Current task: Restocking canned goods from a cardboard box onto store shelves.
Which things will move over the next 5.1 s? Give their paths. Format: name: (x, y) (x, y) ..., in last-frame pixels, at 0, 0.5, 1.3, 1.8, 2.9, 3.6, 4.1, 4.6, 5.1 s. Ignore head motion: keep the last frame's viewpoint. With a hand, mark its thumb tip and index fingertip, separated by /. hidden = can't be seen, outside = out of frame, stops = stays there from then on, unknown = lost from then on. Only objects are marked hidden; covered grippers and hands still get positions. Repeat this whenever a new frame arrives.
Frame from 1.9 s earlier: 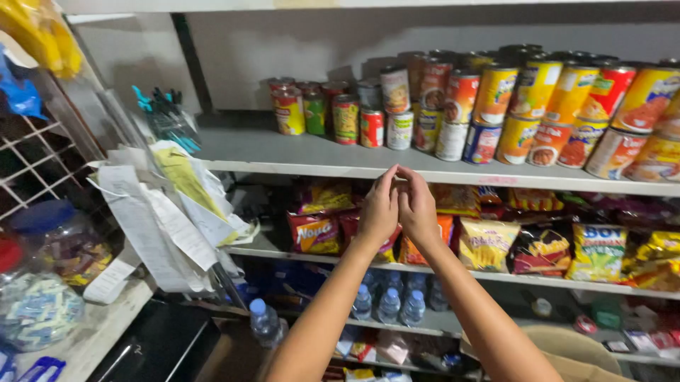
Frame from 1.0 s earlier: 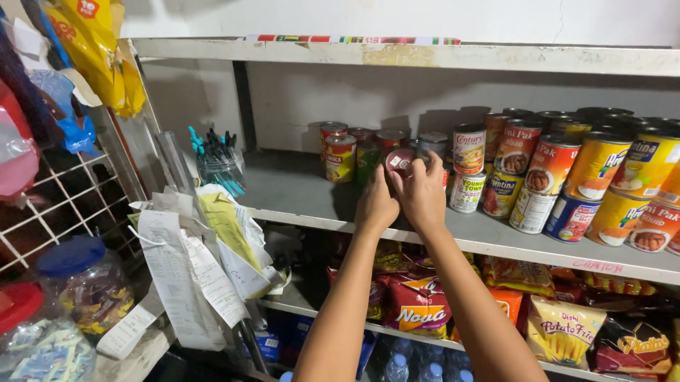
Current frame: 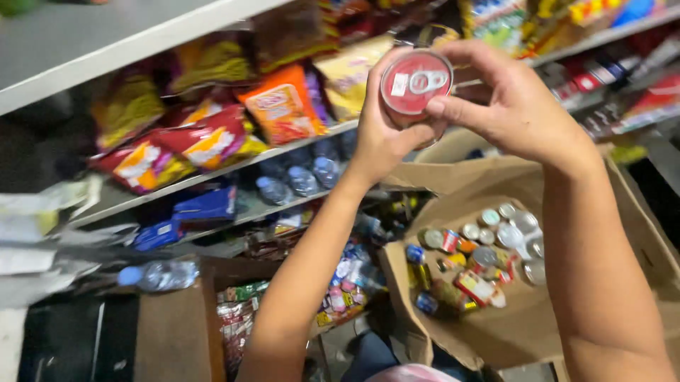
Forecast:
tan-label can with red pull-tab lid: (416, 87) (530, 212) (519, 249) hidden hidden hidden hidden hidden hidden
yellow and red can with silver lid: outside outside outside outside outside outside outside outside (508, 218)
left hand: (441, 129)/(403, 50) (535, 228)/(529, 209) (513, 259)/(513, 247) (494, 183)/(497, 168) outside outside outside outside (514, 234)/(507, 198)
right hand: (439, 89)/(444, 38) (516, 230)/(524, 215) (518, 249)/(515, 236) (501, 182)/(501, 171) outside outside outside (230, 11)/outside (511, 204)/(508, 198)

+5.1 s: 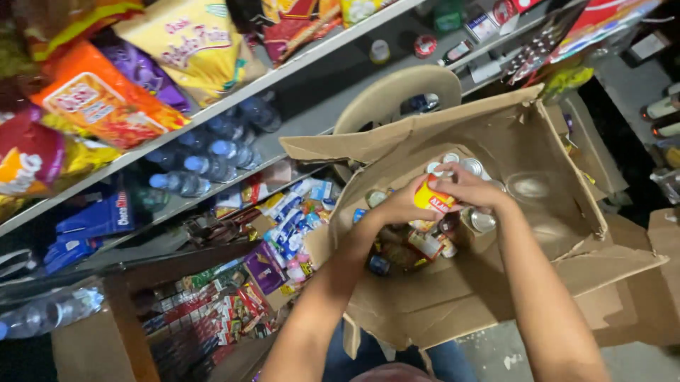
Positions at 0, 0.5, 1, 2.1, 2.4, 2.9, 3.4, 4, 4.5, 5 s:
yellow and red can with silver lid: (433, 197) (422, 215) hidden hidden hidden hidden hidden (361, 228) stops
green-label can: outside outside outside outside outside outside outside (358, 106) (423, 198) (413, 185)
left hand: (439, 215)/(433, 174) (420, 218)/(409, 208) (423, 194)/(423, 189) outside unknown
right hand: (433, 184)/(434, 174) (419, 206)/(416, 205) (418, 190)/(413, 187) outside outside outside unknown

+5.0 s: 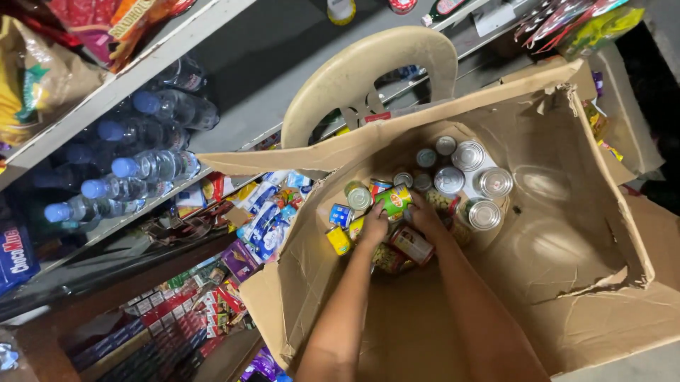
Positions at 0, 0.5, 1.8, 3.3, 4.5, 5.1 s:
green-label can: (394, 201) hidden hidden (381, 231) stops
red Jolly cream corn can: hidden hidden hidden hidden (463, 249) (475, 227)
left hand: (386, 210)/(383, 198) (382, 184)/(381, 166) unknown
right hand: (408, 204)/(404, 190) (388, 178)/(388, 167) unknown

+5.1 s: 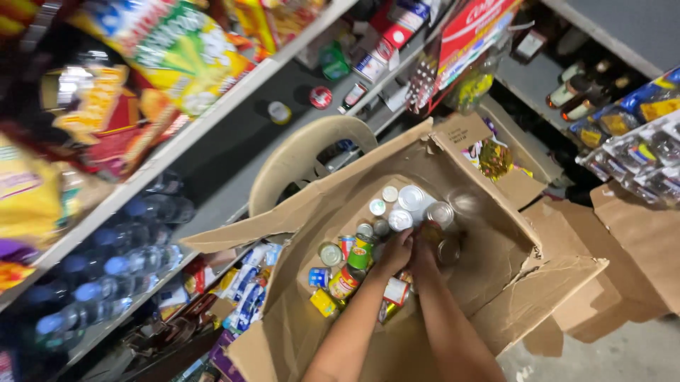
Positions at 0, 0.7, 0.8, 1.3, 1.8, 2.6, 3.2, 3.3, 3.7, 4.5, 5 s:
tan and red Jolly mushroom can: outside outside outside outside outside outside hidden hidden (311, 210) (378, 271) (345, 285)
left hand: (412, 244)/(411, 234) (135, 237)/(137, 197) outside unknown
right hand: (413, 231)/(407, 228) (166, 206)/(153, 184) (19, 233)/outside unknown

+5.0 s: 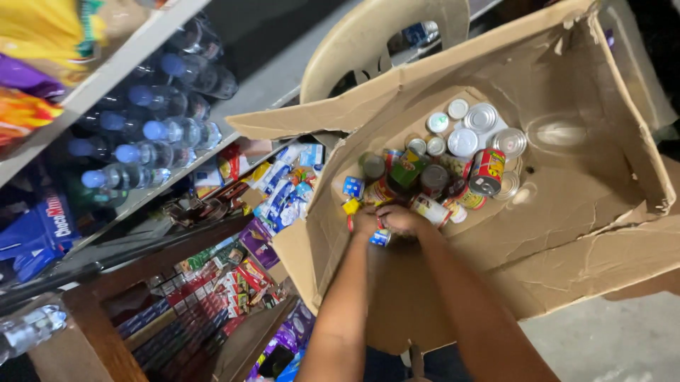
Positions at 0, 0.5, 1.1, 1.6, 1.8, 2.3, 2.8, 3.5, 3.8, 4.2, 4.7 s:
tan and red Jolly mushroom can: (363, 223) hidden hidden hidden hidden hidden hidden hidden (334, 217) stops
small orange-red can: outside outside outside hidden hidden hidden hidden (396, 158) (400, 167) (395, 135) (384, 121)
left hand: (378, 212)/(379, 207) (327, 129)/(338, 117) unknown
right hand: (380, 224)/(371, 216) (326, 136)/(328, 129) unknown

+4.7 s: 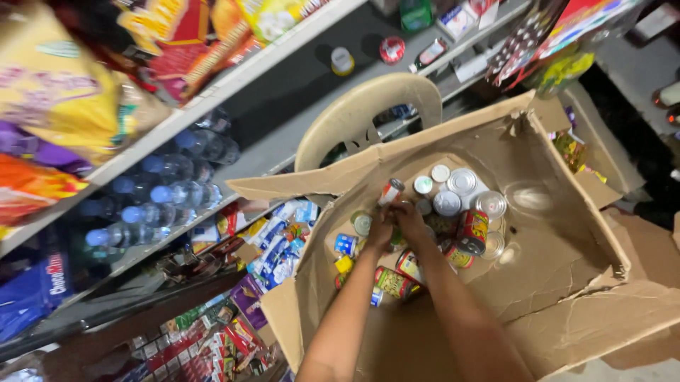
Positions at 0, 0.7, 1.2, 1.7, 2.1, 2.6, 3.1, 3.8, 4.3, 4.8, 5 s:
white Century tuna can: hidden hidden hidden hidden hidden hidden outside (432, 215) (377, 242) (348, 236) (348, 236)
left hand: (392, 212)/(394, 200) (44, 207)/(42, 163) unknown
right hand: (394, 210)/(388, 206) (74, 198)/(55, 163) unknown

